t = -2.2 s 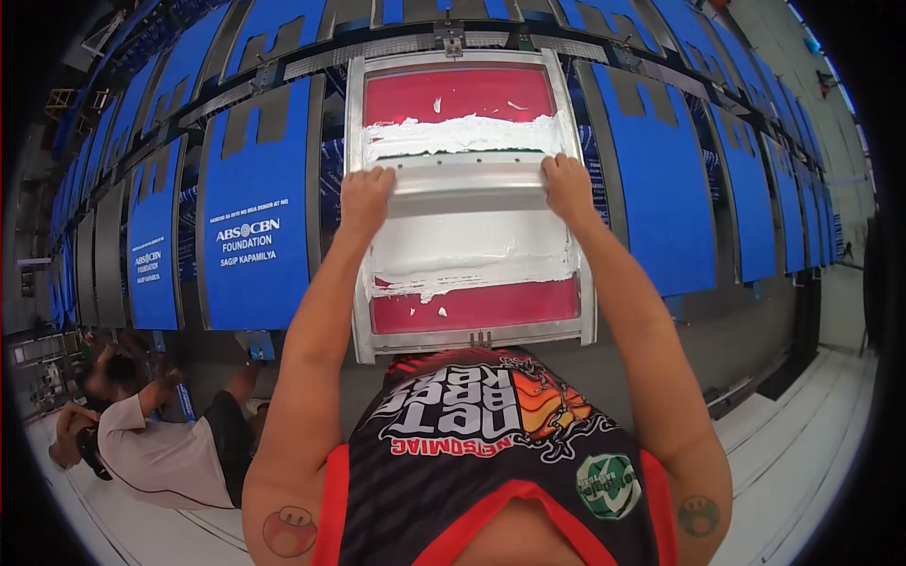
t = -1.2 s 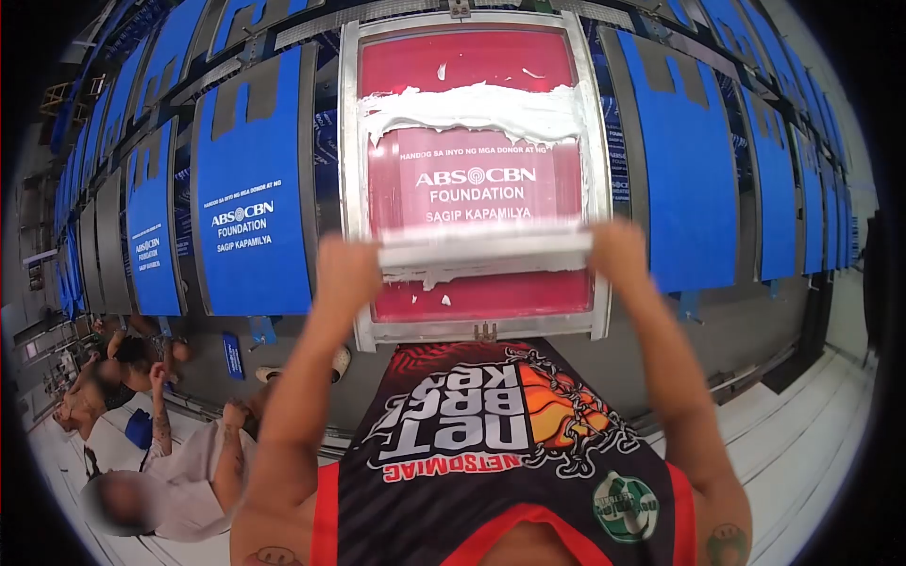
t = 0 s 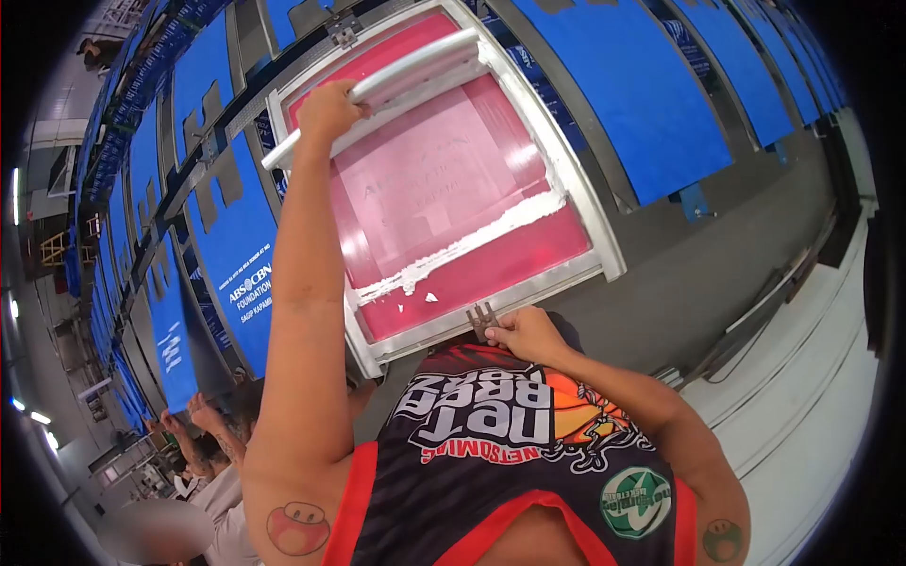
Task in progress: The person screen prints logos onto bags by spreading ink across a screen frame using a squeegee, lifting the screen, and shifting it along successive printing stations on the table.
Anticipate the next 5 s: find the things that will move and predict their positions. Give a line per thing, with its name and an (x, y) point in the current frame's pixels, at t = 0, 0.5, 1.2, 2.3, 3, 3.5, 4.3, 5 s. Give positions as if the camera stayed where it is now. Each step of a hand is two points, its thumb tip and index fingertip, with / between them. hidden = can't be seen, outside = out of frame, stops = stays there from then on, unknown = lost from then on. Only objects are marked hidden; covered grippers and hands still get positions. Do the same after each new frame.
aluminum screen printing frame with red mesh: (436, 184) (430, 174) (418, 175) (608, 84) (587, 77) (598, 92) (590, 83) (589, 91)
long metal-handled squeegee: (379, 92) (424, 181) (442, 246) (662, 120) (637, 117) (656, 118) (653, 123) (601, 35)
left hand: (366, 109)/(357, 94) (395, 192)/(407, 171) (358, 308)/(337, 288) (608, 156)/(580, 142) (589, 160)/(550, 137) (602, 152)/(577, 142) (595, 159)/(571, 150) (533, 54)/(539, 43)
right hand: (489, 333)/(495, 336) (490, 328)/(495, 331) (584, 190)/(582, 199) (737, 126)/(729, 141) (719, 126)/(716, 126) (688, 211)/(684, 222) (694, 219)/(694, 225) (657, 33)/(651, 25)

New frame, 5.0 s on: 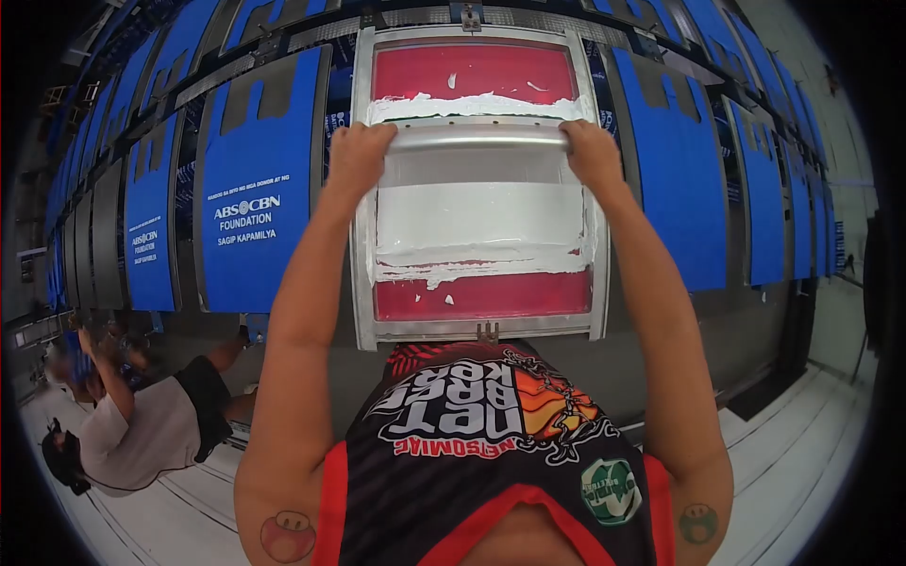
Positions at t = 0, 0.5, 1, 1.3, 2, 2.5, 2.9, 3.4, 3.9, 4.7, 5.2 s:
aluminum screen printing frame with red mesh: (478, 181) (478, 181) (478, 181) (478, 181) (475, 189) (478, 197) (483, 181) (484, 175) (492, 181) (666, 182) (666, 177)
long metal-handled squeegee: (477, 137) (487, 278) (487, 151) (491, 213) (501, 64) (493, 91) (500, 264) (488, 263) (497, 252) (697, 227) (691, 228)
left hand: (377, 148)/(392, 136) (374, 286)/(391, 271) (382, 150)/(389, 141) (388, 216)/(395, 212) (484, 86)/(482, 62) (478, 103)/(478, 81) (480, 260)/(489, 249) (367, 288)/(359, 259) (386, 290)/(367, 245) (654, 241)/(639, 226) (645, 242)/(633, 227)
right hand: (570, 147)/(566, 136) (586, 272)/(577, 265) (590, 166)/(582, 153) (585, 212)/(580, 207) (495, 352)/(496, 358) (497, 358)/(495, 359) (490, 349)/(490, 352) (512, 355)/(518, 359) (637, 273)/(620, 280) (743, 252)/(728, 258) (687, 321)/(678, 325)

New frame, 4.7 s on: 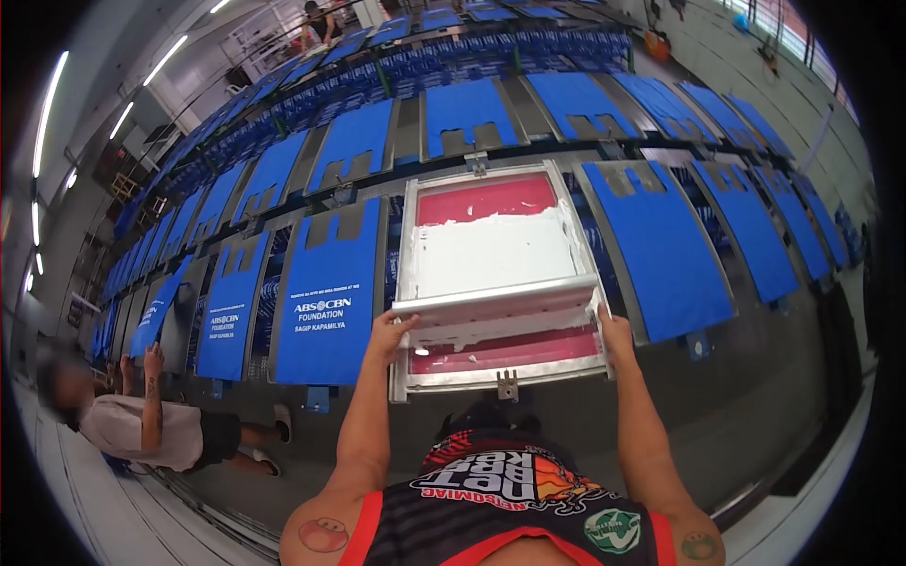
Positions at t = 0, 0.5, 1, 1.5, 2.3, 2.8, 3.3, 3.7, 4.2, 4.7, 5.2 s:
long metal-handled squeegee: (494, 299) (498, 303) (501, 310) (497, 318) (499, 326) (492, 242) (491, 229) (482, 220) (471, 208) (498, 202) (499, 191)
left hand: (418, 318)/(412, 312) (424, 325)/(418, 317) (425, 332)/(419, 320) (424, 337)/(429, 320) (416, 337)/(427, 328) (423, 252)/(428, 244) (426, 248)/(424, 234) (482, 227)/(478, 214) (480, 204)/(474, 191) (480, 204)/(476, 191) (474, 203)/(469, 191)
right hand: (600, 304)/(600, 322) (514, 397)/(514, 406) (515, 398)/(518, 406) (573, 308)/(566, 284) (581, 313)/(568, 302) (560, 237)/(556, 230) (555, 227)/(554, 213) (554, 307)/(543, 310) (572, 353)/(546, 357) (573, 345)/(553, 342) (566, 351)/(560, 348)

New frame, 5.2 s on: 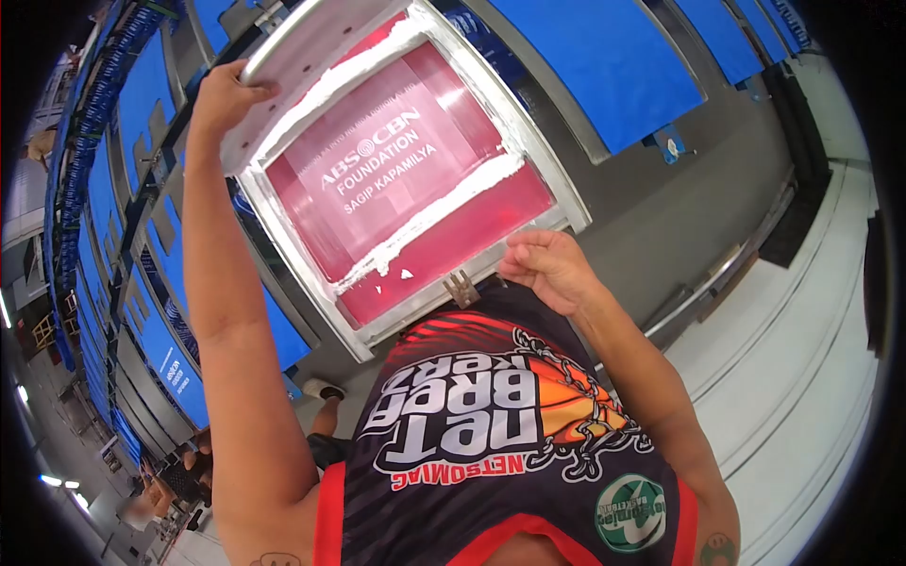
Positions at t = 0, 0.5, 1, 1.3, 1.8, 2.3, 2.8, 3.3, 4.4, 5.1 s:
long metal-handled squeegee: (304, 45) (308, 65) (313, 64) (312, 68) (318, 76) (435, 255) (357, 138) (402, 240) (338, 114) (311, 64)
left hand: (275, 88)/(261, 74) (297, 92)/(284, 76) (299, 91)/(288, 72) (299, 92)/(290, 70) (305, 101)/(298, 80) (404, 267)/(407, 252) (337, 153)/(341, 143) (381, 254)/(388, 233) (272, 177)/(267, 176) (309, 87)/(298, 71)
right hand: (515, 247)/(502, 235) (469, 313)/(469, 302) (471, 306)/(474, 306) (470, 302)/(471, 302) (468, 300)/(470, 303) (467, 299)/(472, 303) (467, 300)/(471, 302) (484, 174)/(459, 142) (419, 53)/(414, 47) (463, 300)/(472, 308)

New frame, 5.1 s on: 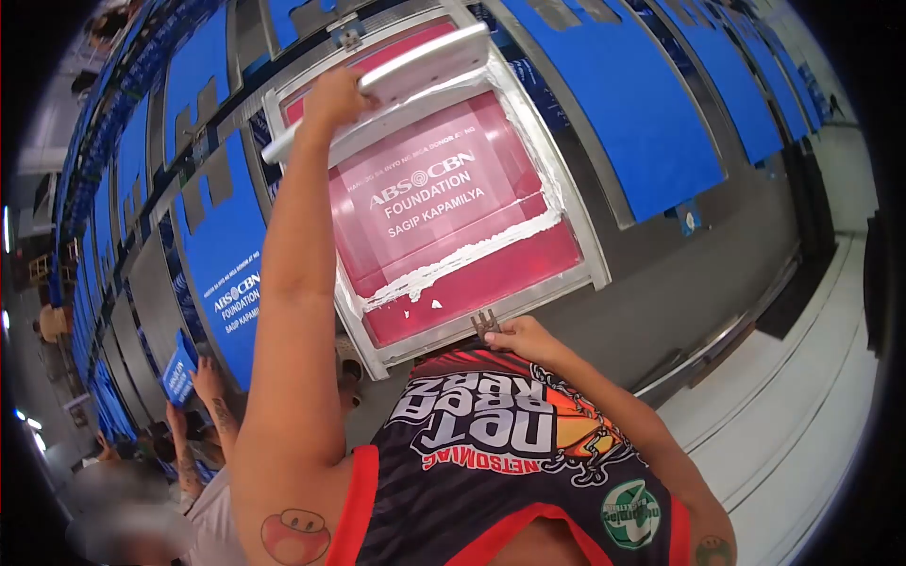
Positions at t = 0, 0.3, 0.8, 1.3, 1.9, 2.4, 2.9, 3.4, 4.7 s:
aluminum screen printing frame with red mesh: (428, 194) (433, 193) (432, 188) (426, 175) (430, 178) (550, 126) (615, 104) (602, 97) (596, 111)
long metal-handled squeegee: (382, 85) (389, 93) (396, 124) (469, 282) (449, 245) (590, 195) (659, 141) (658, 142) (640, 139)
left hand: (377, 107)/(368, 88) (382, 114)/(373, 94) (389, 139)/(384, 121) (448, 286)/(454, 279) (349, 310)/(335, 289) (494, 245)/(465, 214) (607, 176)/(588, 159) (608, 178)/(591, 162) (592, 174)/(569, 163)
right hand: (484, 338)/(489, 347) (495, 342)/(494, 346) (492, 337)/(492, 341) (492, 337)/(493, 341) (591, 193)/(579, 209) (704, 179)/(685, 192) (730, 141)/(720, 159) (823, 232)/(823, 224) unknown

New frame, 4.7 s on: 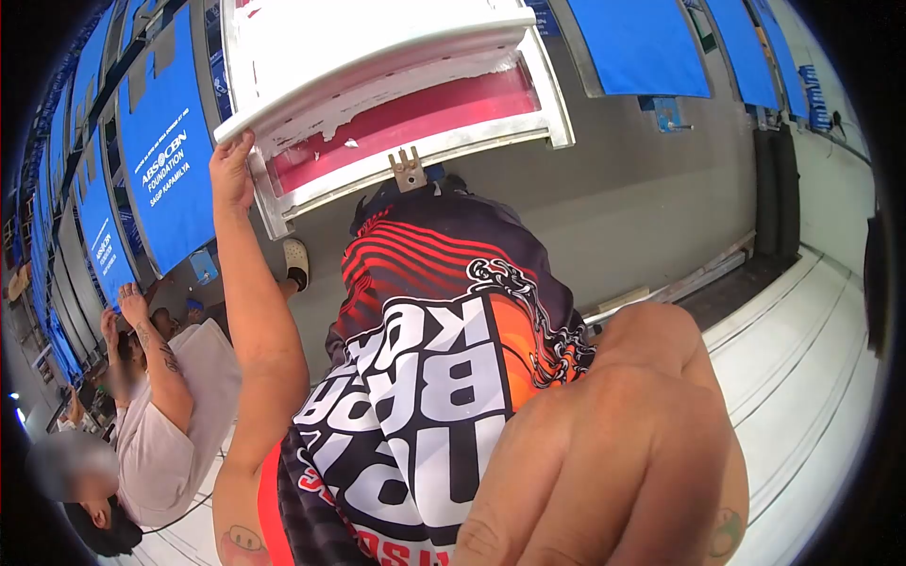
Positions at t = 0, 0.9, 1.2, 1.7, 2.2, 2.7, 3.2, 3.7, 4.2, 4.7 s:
long metal-handled squeegee: (371, 64) (369, 72) (366, 67) (371, 74) (368, 86) outside (367, 95) outside outside outside
left hand: (248, 133)/(241, 123) (256, 130)/(248, 123) (256, 129)/(248, 121) (262, 136)/(254, 124) (264, 153)/(270, 130) (247, 32)/(255, 18) (262, 160)/(273, 135) (246, 22)/(246, 14) (251, 16)/(250, 11) outside
right hand: outside (420, 176)/(419, 179) (414, 182)/(420, 181) (432, 188)/(434, 188) (496, 41)/(493, 7) outside (502, 54)/(475, 38) outside outside (440, 158)/(470, 181)

